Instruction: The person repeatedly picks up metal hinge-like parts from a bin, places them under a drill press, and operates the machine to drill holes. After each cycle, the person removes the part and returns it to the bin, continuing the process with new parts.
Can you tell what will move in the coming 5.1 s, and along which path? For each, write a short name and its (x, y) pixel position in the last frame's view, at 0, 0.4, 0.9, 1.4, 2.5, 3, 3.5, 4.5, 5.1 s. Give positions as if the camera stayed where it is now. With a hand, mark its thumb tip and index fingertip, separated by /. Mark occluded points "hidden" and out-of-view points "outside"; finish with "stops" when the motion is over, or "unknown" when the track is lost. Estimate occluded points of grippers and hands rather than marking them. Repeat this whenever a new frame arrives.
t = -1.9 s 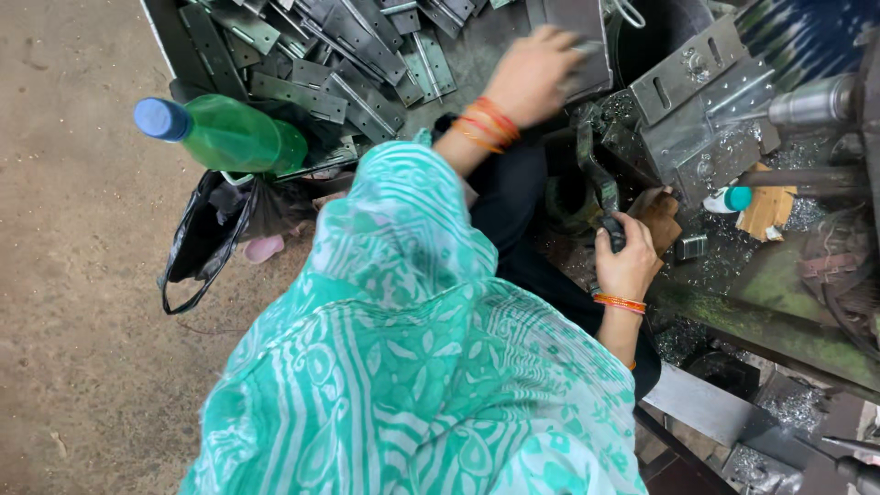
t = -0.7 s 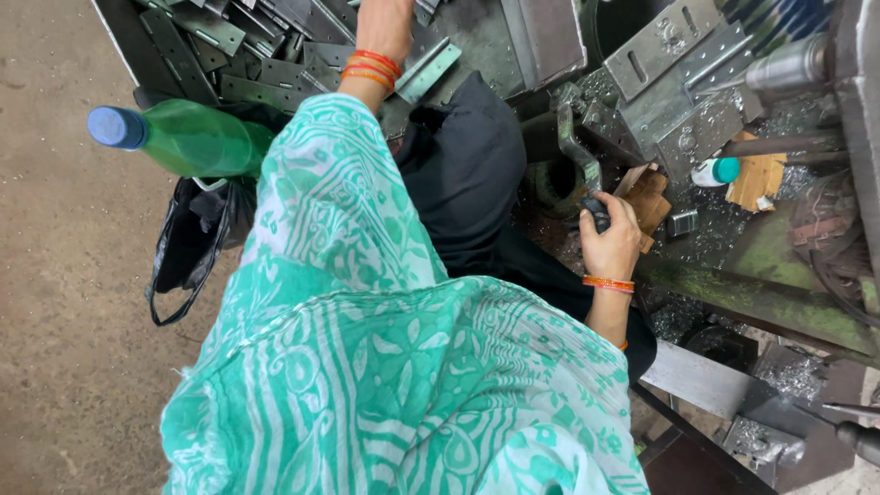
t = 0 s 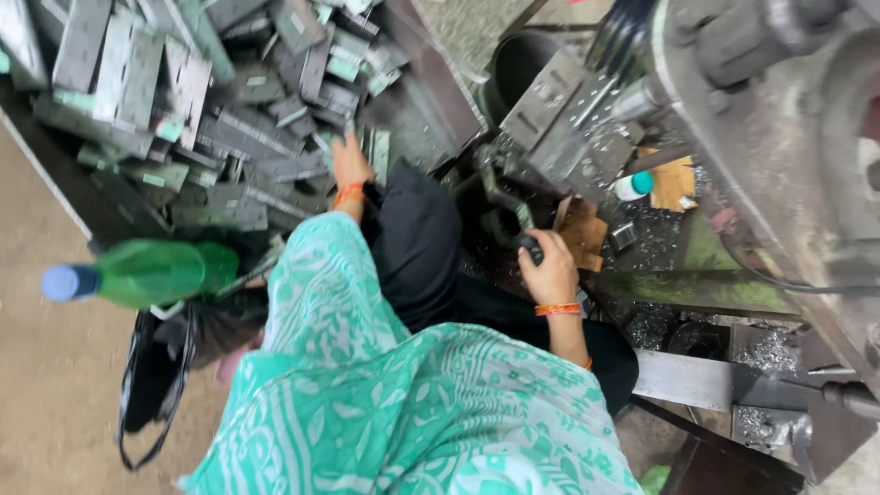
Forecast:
metal feed lever with black knob: (520, 213) (547, 217) (550, 235) (548, 232) (519, 240) (508, 241) (510, 249) (513, 239) (503, 249)
steel hinge with holes: (357, 144) (359, 138) (528, 150) (558, 152) (565, 127) (562, 123) (583, 115) (584, 101) (583, 99)
left hand: (364, 165)/(352, 134) (365, 149)/(350, 117) (510, 152)/(518, 100) (534, 201)/(540, 163) (538, 167)/(535, 157) (538, 156)/(535, 146) (567, 145)/(562, 138) (558, 130)/(552, 121) (555, 134)/(552, 118)
right hand: (523, 248)/(529, 232) (522, 258)/(531, 238) (518, 276)/(527, 252) (518, 277)/(533, 249) (507, 284)/(519, 259) (490, 293)/(503, 266) (488, 292)/(501, 270) (498, 286)/(510, 260) (482, 292)/(494, 269)

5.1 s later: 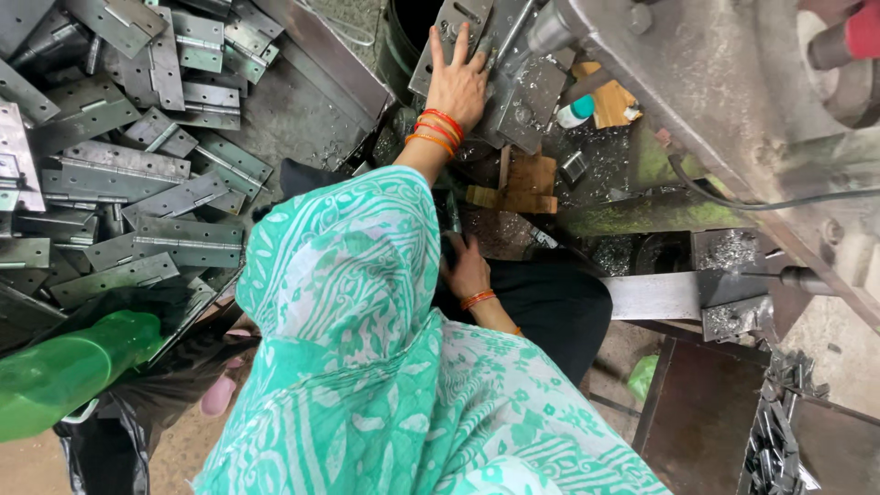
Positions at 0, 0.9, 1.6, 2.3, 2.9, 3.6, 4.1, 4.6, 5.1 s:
metal feed lever with black knob: (451, 213) (476, 208) (483, 219) (483, 219) (458, 228) (461, 214) (453, 197) (449, 209) (442, 223)
steel hinge with holes: (512, 39) (479, 110) (513, 147) (492, 115) (489, 101) (501, 74) (487, 68) (493, 67) (500, 63)
left hand: (489, 81)/(483, 64) (464, 141)/(459, 129) (493, 139)/(497, 118) (479, 150)/(477, 121) (470, 143)/(472, 115) (478, 108)/(476, 102) (469, 108)/(465, 100) (469, 106)/(466, 99) (479, 97)/(475, 92)
right hand: (441, 259)/(449, 233) (464, 245)/(473, 217) (523, 182)/(543, 160) (485, 180)/(493, 144) (447, 271)/(455, 241) (451, 256)/(462, 230) (454, 243)/(461, 218) (444, 252)/(451, 227) (434, 258)/(441, 235)

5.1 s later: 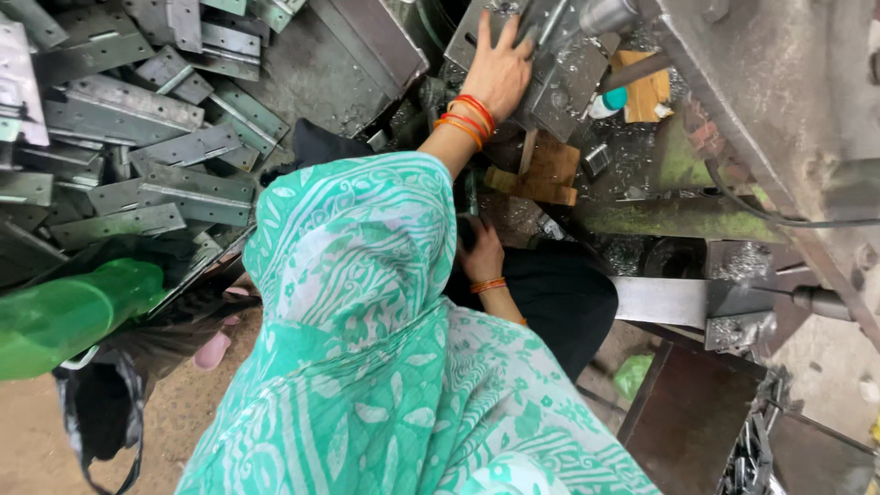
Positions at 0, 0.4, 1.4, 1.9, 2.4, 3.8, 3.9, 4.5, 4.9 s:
metal feed lever with black knob: (470, 195) (482, 171) (508, 151) (506, 142) (501, 152) (509, 153) (505, 153) (483, 174) (492, 159)
steel hinge with holes: (547, 33) (543, 22) (456, 30) hidden hidden hidden hidden hidden hidden
steel hinge with holes: (197, 195) (197, 195) (197, 195) (187, 79) (234, 81) (553, 50) (550, 44) (550, 34) (554, 20)
left hand: (521, 68)/(517, 62) (516, 71)/(510, 62) (453, 55)/(466, 7) (270, 112)/(291, 93) (262, 84)/(274, 72) (508, 110)/(512, 73) (511, 101)/(515, 68) (514, 79)/(513, 63) (521, 63)/(515, 56)
right hand: (455, 232)/(465, 209) (481, 214)/(491, 190) (518, 187)/(527, 170) (516, 184)/(526, 167) (505, 193)/(513, 175) (489, 206)/(502, 175) (490, 206)/(502, 176) (464, 222)/(473, 196) (486, 206)/(499, 181)

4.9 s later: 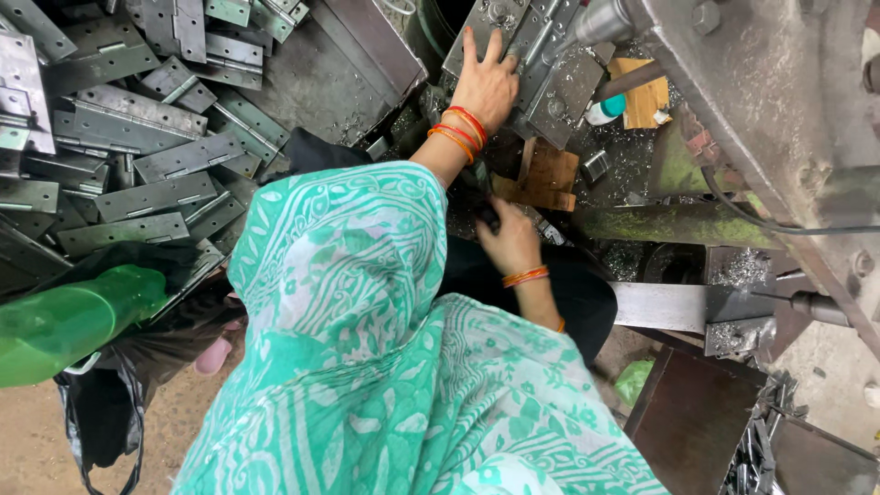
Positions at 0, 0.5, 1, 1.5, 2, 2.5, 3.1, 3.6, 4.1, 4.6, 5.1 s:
metal feed lever with black knob: (481, 182) (480, 185) (470, 190) (472, 195) (482, 181) (476, 203) (492, 176) (492, 175) (489, 177) (504, 188) (504, 188)
steel hinge with holes: (535, 49) (541, 40) (535, 43) (541, 44) (546, 34) (550, 40) (561, 24) (533, 65) (534, 82) (582, 112) (532, 85)
left hand: (509, 86)/(504, 79) (510, 82)/(509, 69) (503, 81)/(505, 68) (503, 88)/(506, 73) (511, 83)/(508, 72) (527, 15)/(535, 16) (537, 61)/(530, 57) (501, 113)/(494, 107) (509, 109)/(512, 95) (560, 91)/(558, 75) (512, 131)/(508, 99)
right hand: (478, 226)/(491, 200) (471, 233)/(484, 199) (465, 239)/(474, 216) (462, 241)/(473, 214) (475, 229)/(488, 200) (456, 246)/(462, 223) (484, 221)/(498, 194) (485, 217)/(499, 196) (488, 200)/(501, 176) (593, 142)/(597, 141) (518, 149)/(527, 121)

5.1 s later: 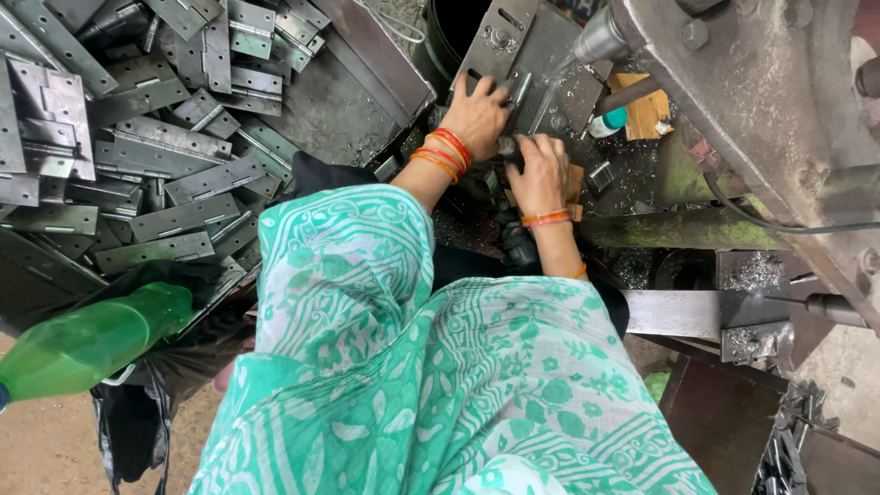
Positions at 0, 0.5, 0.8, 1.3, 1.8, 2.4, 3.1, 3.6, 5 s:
metal feed lever with black knob: (500, 203) (480, 205) (479, 202) (474, 209) (476, 197) (468, 205) (472, 209) (487, 178) (500, 175)
steel hinge with holes: (516, 102) (519, 87) (519, 84) (516, 80) (521, 67) (522, 62) (533, 51) (437, 54) hidden
steel hinge with holes: (206, 184) (206, 184) (206, 184) (206, 184) (206, 184) (206, 184) (206, 184) (206, 184) (274, 171)
left hand: (504, 146)/(499, 117) (490, 124)/(496, 107) (493, 120)/(494, 110) (491, 111)/(490, 106) (496, 102)/(492, 100) (496, 104)/(495, 97) (504, 92)/(500, 85) (439, 76)/(437, 47) (304, 172)/(315, 157)
right hand: (509, 162)/(516, 136) (468, 252)/(480, 222) (467, 250)/(476, 220) (464, 254)/(475, 233) (470, 242)/(482, 211) (459, 254)/(466, 230) (459, 252)/(468, 230) (487, 220)/(493, 201) (494, 218)/(500, 201)

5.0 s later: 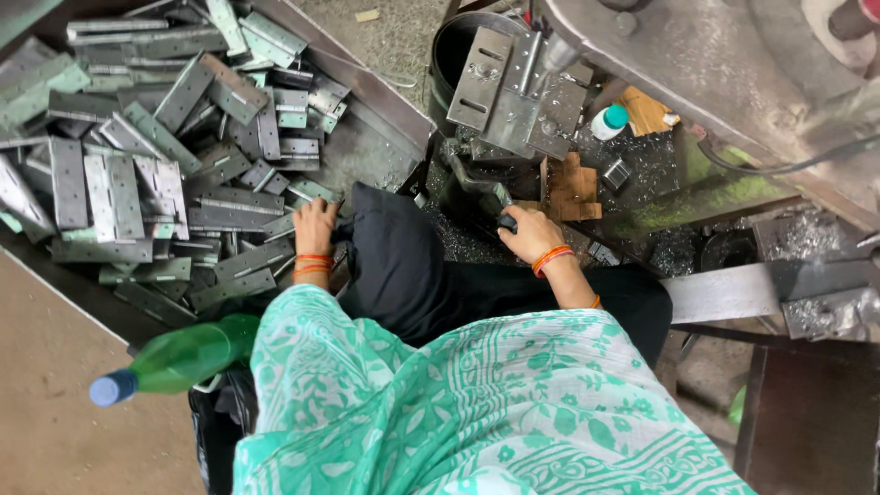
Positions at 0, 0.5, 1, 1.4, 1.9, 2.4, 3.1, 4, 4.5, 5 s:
metal feed lever with black knob: (496, 191) (506, 190) (497, 190) (500, 197) (499, 194) (496, 204) (486, 208) (488, 194) (487, 204) (489, 211)
steel hinge with holes: (291, 223) (306, 214) (420, 127) (511, 130) (506, 112) (498, 109) (480, 111) (474, 97) (473, 87) (479, 89)
left hand: (324, 216)/(332, 201) (298, 228)/(303, 205) (381, 147)/(393, 115) (506, 159)/(520, 142) (497, 162)/(510, 139) (503, 147)/(502, 142) (484, 142)/(479, 137) (494, 132)/(487, 127) (494, 122)/(491, 116) (494, 131)/(490, 128)
right hand: (499, 232)/(504, 214) (505, 231)/(511, 214) (496, 231)/(503, 213) (496, 237)/(505, 214) (500, 239)/(510, 215) (498, 244)/(510, 222) (488, 254)/(496, 225) (492, 232)/(502, 212) (488, 247)/(492, 223) (489, 248)/(491, 227)

